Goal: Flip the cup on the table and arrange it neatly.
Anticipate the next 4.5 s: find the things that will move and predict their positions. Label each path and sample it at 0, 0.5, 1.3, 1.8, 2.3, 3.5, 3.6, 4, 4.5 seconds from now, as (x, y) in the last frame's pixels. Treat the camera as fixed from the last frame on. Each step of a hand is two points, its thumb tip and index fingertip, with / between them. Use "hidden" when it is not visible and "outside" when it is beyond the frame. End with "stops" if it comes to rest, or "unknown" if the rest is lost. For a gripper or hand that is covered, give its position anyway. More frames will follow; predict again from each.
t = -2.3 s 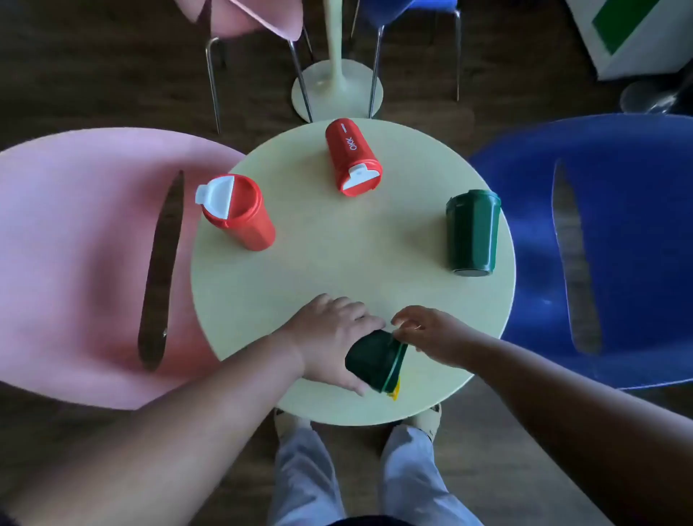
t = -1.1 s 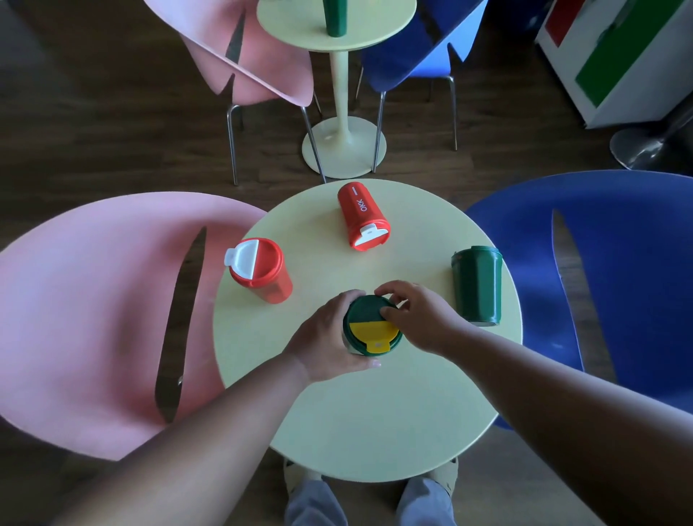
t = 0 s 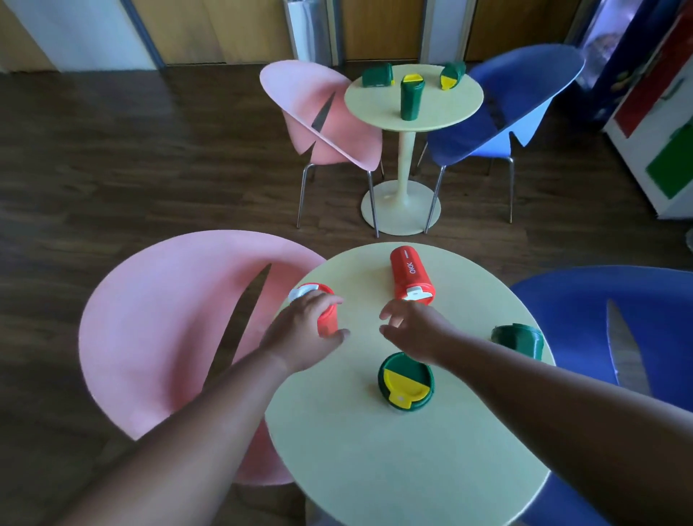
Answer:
red cup with white lid flap: (319, 307) (316, 303) (376, 326) (372, 323) (380, 316) stops
green cup with yellow lid flap: (519, 342) (519, 342) (519, 342) (519, 342) (519, 342) (469, 352) (463, 353) (464, 357) (462, 364)
left hand: (348, 333)/(340, 299) (321, 330)/(316, 280) (363, 342)/(396, 302) (360, 339)/(396, 294) (502, 332)/(500, 311) (459, 364)/(504, 314) (450, 364)/(496, 313) (466, 378)/(485, 312) (455, 377)/(493, 324)
right hand: (380, 325)/(378, 318) (340, 296)/(339, 296) (402, 322)/(399, 320) (438, 326)/(435, 324) (569, 340)/(560, 338) (486, 346)/(487, 345) (479, 347)/(482, 345) (473, 347)/(476, 346) (472, 356)/(479, 360)

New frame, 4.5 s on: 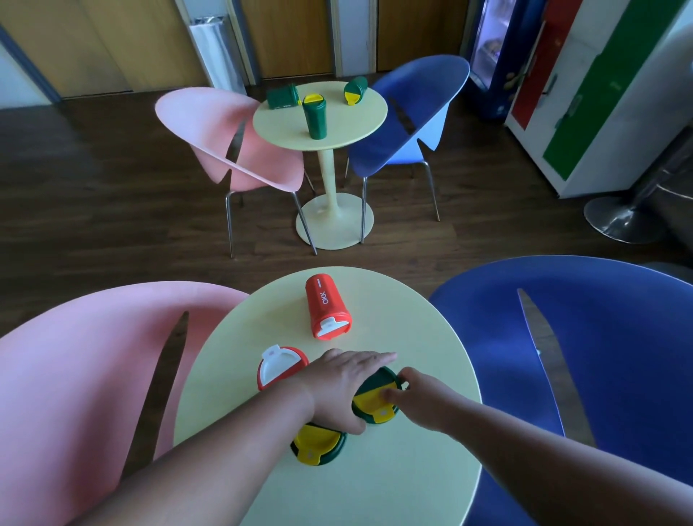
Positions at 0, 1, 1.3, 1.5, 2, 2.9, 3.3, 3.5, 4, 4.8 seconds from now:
green cup with yellow lid flap: (377, 396) (375, 394) (375, 394) (375, 394) (375, 394) (375, 394) (368, 388) (368, 388) (361, 381) (364, 380)
red cup with white lid flap: (327, 307) (325, 301) (327, 310) (338, 323) (334, 334) (330, 338) stops
left hand: (365, 417)/(396, 351) (330, 334)/(308, 281) (335, 315)/(321, 283) (337, 310)/(329, 305) (327, 310)/(316, 322) (307, 342)/(301, 321) (282, 400)/(295, 339) (287, 402)/(289, 339) (297, 402)/(296, 340) (291, 401)/(294, 341)
right hand: (384, 386)/(394, 386) (345, 324)/(339, 301) (342, 320)/(338, 301) (335, 312)/(337, 296) (325, 316)/(336, 301) (340, 342)/(352, 317) (347, 416)/(372, 365) (351, 418)/(373, 373) (353, 411)/(361, 357) (366, 406)/(367, 340)

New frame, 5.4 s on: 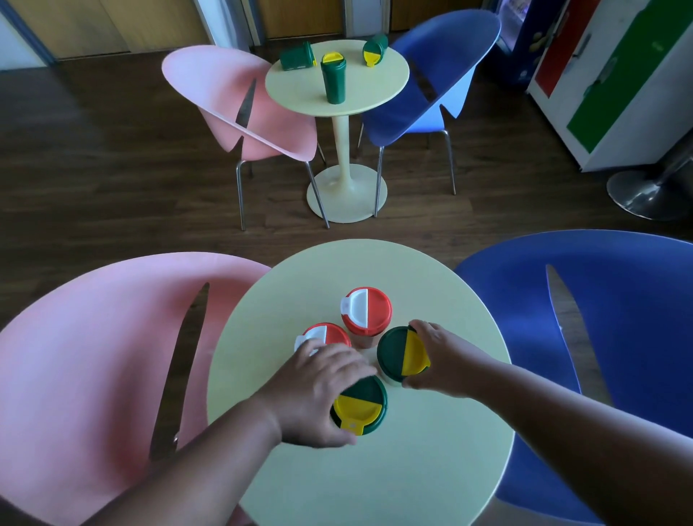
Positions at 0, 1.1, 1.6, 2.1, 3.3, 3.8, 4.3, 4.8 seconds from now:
left hand: (355, 439)/(372, 369) (357, 427)/(381, 371) (364, 432)/(380, 368) (369, 306)/(346, 295) (356, 308)/(370, 283) (354, 309)/(371, 283) (355, 309)/(374, 284) (343, 328)/(350, 289)
right hand: (400, 381)/(407, 321) (405, 377)/(402, 321) (406, 378)/(403, 319) (388, 299)/(385, 284) (388, 313)/(382, 294) (388, 315)/(384, 301) (388, 318)/(384, 306) (390, 356)/(399, 309)

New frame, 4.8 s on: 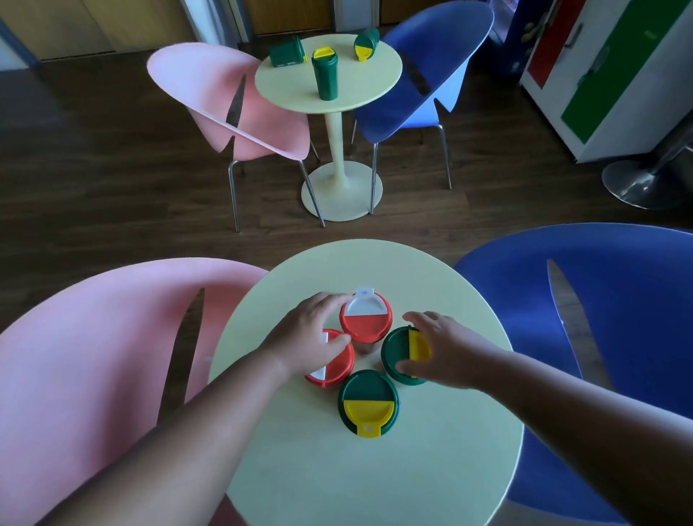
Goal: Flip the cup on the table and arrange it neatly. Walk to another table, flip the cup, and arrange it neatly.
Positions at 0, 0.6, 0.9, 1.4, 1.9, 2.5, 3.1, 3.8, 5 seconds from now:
left hand: (345, 334)/(352, 294) (325, 384)/(335, 323) (342, 396)/(351, 326) (375, 442)/(381, 370) (382, 438)/(377, 359) (329, 338)/(325, 325) (282, 474)/(283, 441) outside outside
right hand: (396, 363)/(402, 313) (410, 389)/(403, 318) (411, 389)/(400, 316) (411, 388)/(401, 316) (410, 391)/(402, 311) (429, 365)/(435, 328) (409, 514)/(409, 466) outside outside

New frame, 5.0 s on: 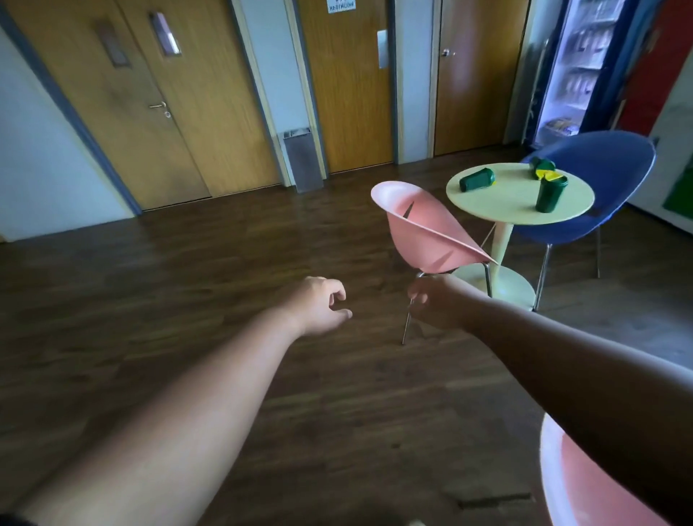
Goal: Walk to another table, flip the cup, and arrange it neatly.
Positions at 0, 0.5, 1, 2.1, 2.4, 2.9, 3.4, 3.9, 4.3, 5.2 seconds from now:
green cup with yellow lid flap: (476, 180) (476, 180) (476, 180) (476, 180) (480, 179) (480, 186) (501, 173) stops
left hand: (352, 308)/(345, 295) (372, 209)/(368, 204) (437, 166)/(437, 164) (483, 160)/(481, 160) (482, 166)/(479, 166) (489, 174)/(482, 175) (503, 169)/(496, 159) (503, 172)/(498, 160) (529, 161)/(527, 158) (548, 177)/(541, 167)
right hand: (419, 311)/(414, 308) (410, 211)/(410, 210) (466, 175)/(470, 176) (503, 162)/(504, 165) (501, 165)/(502, 171) (495, 174)/(493, 178) (511, 161)/(512, 164) (513, 159)/(514, 162) (543, 160)/(543, 162) (547, 172)/(546, 175)

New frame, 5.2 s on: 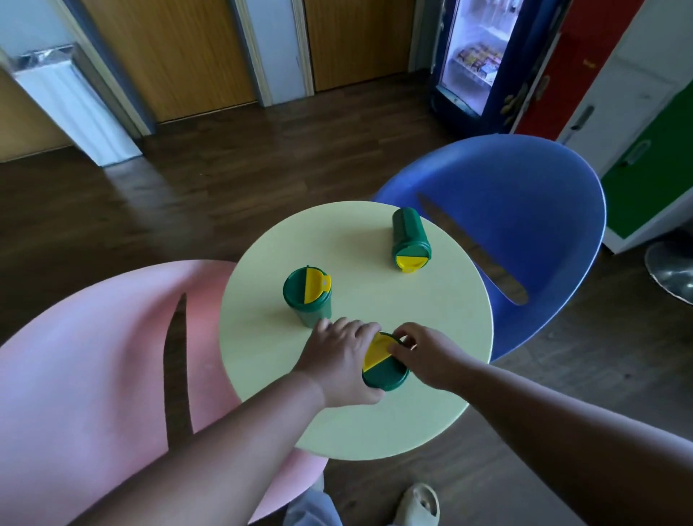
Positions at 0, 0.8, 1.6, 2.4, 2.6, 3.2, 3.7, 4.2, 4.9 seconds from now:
green cup with yellow lid flap: (309, 294) (309, 294) (324, 289) (321, 298) (321, 298) (321, 298) (321, 298) (321, 298) (328, 288)
green cup with yellow lid flap: (382, 361) (357, 314) (354, 302) (364, 306) stops
green cup with yellow lid flap: (410, 239) (410, 239) (410, 239) (410, 239) (410, 239) (405, 240) (379, 260) (373, 255) (361, 261)
left hand: (384, 388)/(380, 327) (354, 336)/(355, 280) (327, 307)/(326, 259) (379, 242)/(371, 231) (406, 243)/(391, 224) (407, 241)/(397, 219) (376, 239)/(366, 238) (347, 254)/(340, 244) (326, 298)/(332, 258)
right hand: (391, 342)/(392, 341) (371, 306)/(376, 296) (343, 326)/(365, 278) (410, 252)/(414, 244) (426, 248)/(432, 234) (415, 243)/(418, 242) (383, 244)/(393, 255) (375, 242)/(385, 239) (365, 278)/(357, 232)

